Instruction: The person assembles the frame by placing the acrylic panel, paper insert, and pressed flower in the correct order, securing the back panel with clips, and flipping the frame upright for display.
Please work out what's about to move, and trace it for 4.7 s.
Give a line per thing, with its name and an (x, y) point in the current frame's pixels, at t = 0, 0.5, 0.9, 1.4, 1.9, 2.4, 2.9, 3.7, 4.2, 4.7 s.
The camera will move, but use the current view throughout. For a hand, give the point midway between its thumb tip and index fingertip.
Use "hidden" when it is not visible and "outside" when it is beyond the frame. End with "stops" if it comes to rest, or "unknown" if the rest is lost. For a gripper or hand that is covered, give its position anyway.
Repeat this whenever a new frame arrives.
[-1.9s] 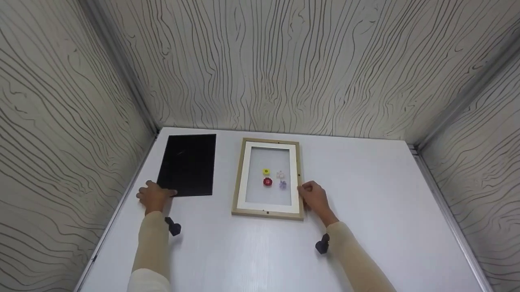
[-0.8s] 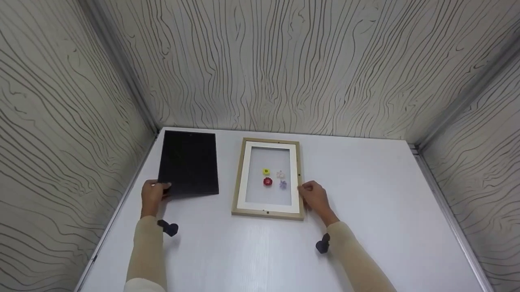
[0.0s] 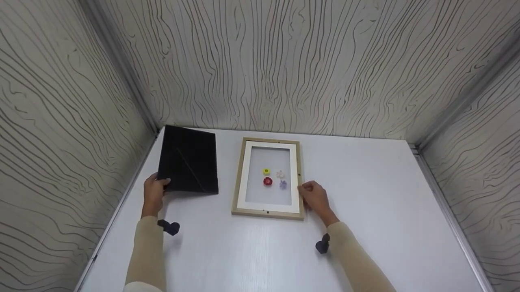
black back panel: (188, 160) (190, 157) (192, 152) (195, 148) (200, 146) (205, 144) (213, 144) (231, 144) (246, 146) (257, 149)
left hand: (174, 182) (175, 176) (176, 173) (179, 170) (183, 168) (187, 168) (193, 167) (210, 166) (224, 168) (235, 171)
right hand: (307, 194) (307, 194) (307, 194) (307, 194) (307, 195) (308, 190) (299, 189) (291, 185) (289, 178) (292, 175)

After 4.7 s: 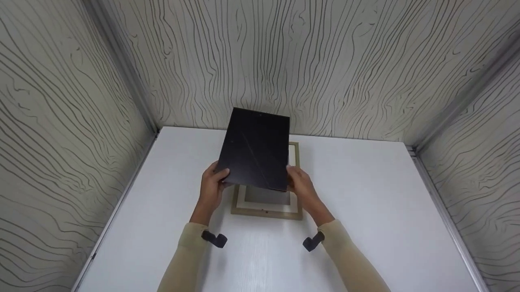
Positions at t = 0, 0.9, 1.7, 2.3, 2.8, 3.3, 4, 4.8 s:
black back panel: (257, 148) (264, 159) (268, 171) stops
left hand: (235, 171) (245, 180) (248, 192) (248, 195) stops
right hand: (292, 175) (295, 184) (301, 193) stops

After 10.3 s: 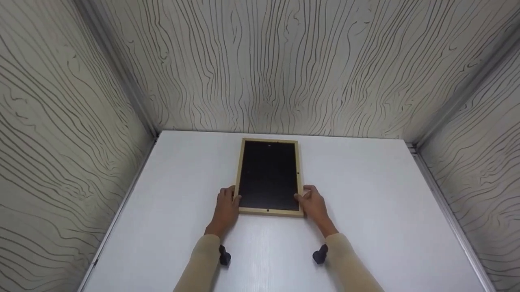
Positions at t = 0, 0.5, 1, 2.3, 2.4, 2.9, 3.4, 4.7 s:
right hand: (306, 198) (278, 213) (275, 217) (274, 215) (274, 215) (274, 215) (275, 213) (288, 200)

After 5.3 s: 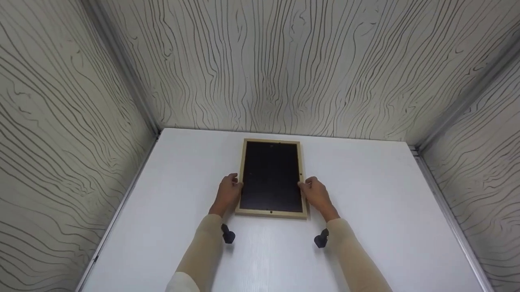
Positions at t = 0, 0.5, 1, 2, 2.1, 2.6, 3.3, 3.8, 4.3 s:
black back panel: (271, 177) (274, 179) (282, 185) (289, 195) stops
wooden picture frame: (271, 178) (274, 179) (282, 186) (289, 196) stops
left hand: (245, 185) (249, 190) (257, 197) (262, 206) (262, 203) (263, 195) stops
right hand: (309, 190) (310, 193) (319, 202) (327, 210) (327, 204) (324, 189) stops

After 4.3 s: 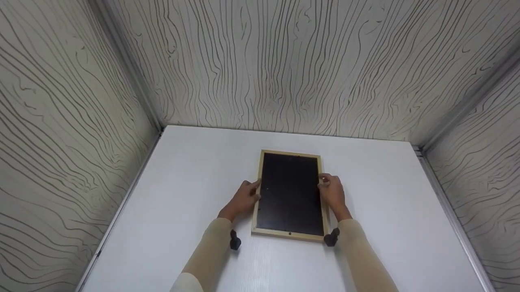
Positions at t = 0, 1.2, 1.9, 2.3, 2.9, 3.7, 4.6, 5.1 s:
left hand: (266, 193) (267, 193) (266, 193) (266, 192) (266, 193) (268, 191) (270, 181) (270, 181)

